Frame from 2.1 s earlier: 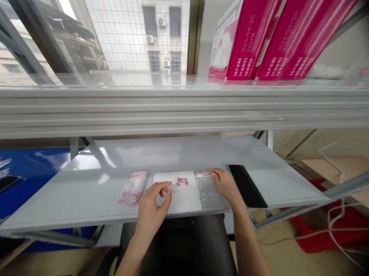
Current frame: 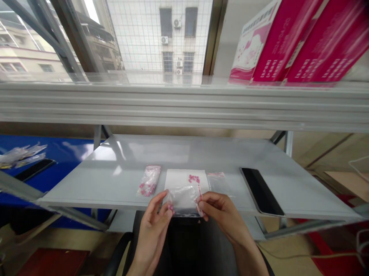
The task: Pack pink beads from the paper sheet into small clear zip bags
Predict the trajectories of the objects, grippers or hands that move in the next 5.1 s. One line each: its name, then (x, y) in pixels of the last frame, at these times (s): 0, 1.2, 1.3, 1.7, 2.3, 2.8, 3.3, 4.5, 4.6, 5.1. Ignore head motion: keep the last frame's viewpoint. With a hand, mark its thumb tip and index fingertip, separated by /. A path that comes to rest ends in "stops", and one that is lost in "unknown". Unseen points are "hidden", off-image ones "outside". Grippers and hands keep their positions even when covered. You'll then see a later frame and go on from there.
clear zip bag with red seal line: (184, 200) (188, 222) (188, 222) (188, 222) (190, 232) (187, 227) (185, 242) (176, 178) (179, 177) (181, 176)
left hand: (170, 209)/(164, 194) (192, 225)/(191, 245) (192, 226)/(190, 244) (186, 230)/(189, 240) (193, 245)/(194, 209) (193, 236)/(192, 209) (189, 231)/(199, 230) (186, 183)/(188, 171) stops
right hand: (197, 203)/(196, 207) (188, 234)/(191, 238) (188, 232)/(190, 238) (193, 231)/(196, 240) (199, 235)/(200, 238) (197, 214)/(205, 232) (197, 222)/(197, 238) (205, 201)/(196, 213) (202, 201)/(194, 213) (194, 203)/(188, 213)

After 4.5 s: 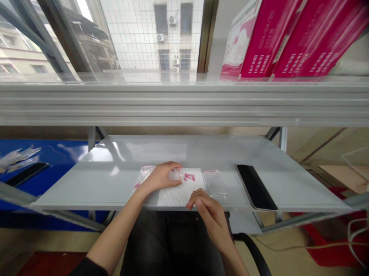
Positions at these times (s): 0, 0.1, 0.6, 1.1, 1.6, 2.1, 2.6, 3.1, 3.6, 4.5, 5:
clear zip bag with red seal line: (170, 177) (173, 176) (176, 175) (178, 174) (178, 175) (178, 175) (173, 176) (174, 175) (170, 184) (179, 226) (180, 223)
left hand: (181, 182)/(183, 169) (181, 181)/(184, 170) (180, 180)/(183, 170) (181, 178)/(185, 170) (182, 178)/(186, 170) (182, 179)/(187, 170) (178, 180)/(181, 166) (178, 178)/(182, 168) (176, 181)/(174, 169) (174, 206)/(178, 210) (176, 210)/(179, 215)
right hand: (197, 199)/(189, 212) (194, 200)/(186, 212) (186, 201)/(182, 212) (185, 203)/(181, 211) (183, 205)/(179, 212) (183, 204)/(180, 210) (191, 194)/(188, 192) (186, 195)/(181, 194) (188, 192)/(184, 189) (183, 209)/(182, 212) (183, 213)/(182, 215)

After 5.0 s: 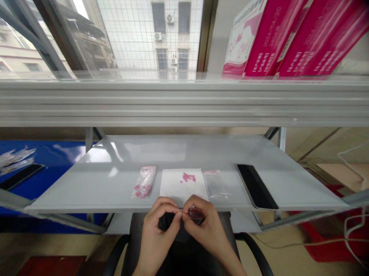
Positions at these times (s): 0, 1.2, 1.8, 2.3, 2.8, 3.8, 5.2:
clear zip bag with red seal line: (182, 225) (218, 205) (217, 183) stops
clear zip bag with red seal line: (145, 182) (145, 182) (145, 182) (145, 182) (144, 185) (158, 198) (179, 227)
left hand: (178, 212)/(181, 217) (208, 190)/(209, 194) (199, 171)/(198, 167) (158, 209)/(160, 203) (140, 197)/(140, 188) (143, 219)/(150, 215) (187, 230)/(182, 248)
right hand: (185, 215)/(184, 217) (227, 193)/(228, 198) (222, 168)/(220, 169) (221, 166)/(220, 165) (172, 198)/(158, 193) (174, 186)/(169, 194) (178, 251)/(183, 248)

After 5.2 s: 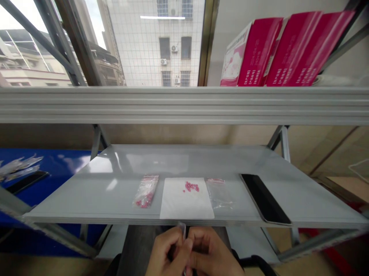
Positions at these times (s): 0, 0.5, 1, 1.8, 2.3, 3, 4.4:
clear zip bag with red seal line: (183, 238) (183, 233) (186, 245) (185, 246) (182, 254) (181, 248) (176, 181)
right hand: (182, 262)/(187, 261) (182, 251)/(192, 257) (189, 248)/(199, 258) (190, 238)/(200, 257) (189, 250)/(191, 268) (196, 243)/(191, 252) (178, 224)/(176, 210)

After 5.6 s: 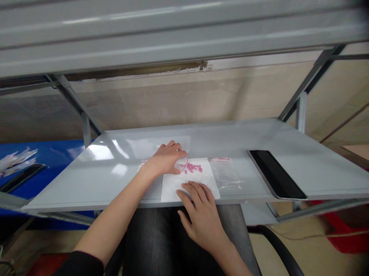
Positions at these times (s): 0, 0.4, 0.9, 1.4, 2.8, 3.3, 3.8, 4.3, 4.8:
clear zip bag with red seal line: (178, 164) (177, 164) (187, 192) (187, 226) (197, 224) (222, 220) (244, 180) (231, 175) (220, 179)
left hand: (179, 170)/(186, 159) (177, 169)/(184, 157) (199, 194)/(191, 178) (185, 201)/(185, 198) (191, 204)/(191, 213) (207, 197)/(208, 207) (222, 158)/(224, 160) (208, 165)/(211, 159) (149, 183)/(150, 177)
right hand: (182, 209)/(177, 193) (182, 208)/(177, 193) (201, 200)/(204, 182) (194, 198)/(195, 201) (202, 204)/(206, 209) (226, 197)/(229, 200) (241, 159)/(235, 154) (234, 157)/(227, 153) (215, 164)/(202, 158)

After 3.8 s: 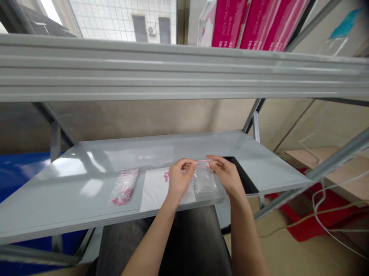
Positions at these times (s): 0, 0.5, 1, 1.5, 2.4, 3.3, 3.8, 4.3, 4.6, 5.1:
clear zip bag with red seal line: (205, 179) (200, 178) (186, 178) stops
clear zip bag with red seal line: (123, 188) (123, 188) (123, 188) (120, 189) (147, 206) (153, 224) (155, 231) (155, 226) (156, 226) (159, 230)
left hand: (195, 164)/(196, 166) (184, 171)/(186, 166) (128, 192)/(129, 187) (122, 197)/(123, 194) (136, 218)/(146, 222) (156, 227)/(145, 250) (153, 226)/(151, 250) (151, 232)/(146, 251) (146, 225)/(142, 245) (172, 252)/(163, 206)
right hand: (209, 164)/(206, 160) (206, 163)/(201, 160) (189, 169)/(178, 165) (134, 210)/(117, 202) (161, 204)/(162, 210) (147, 247)/(152, 254) (150, 231)/(156, 251) (161, 234)/(163, 247) (164, 224)/(172, 234) (170, 226)/(176, 239)

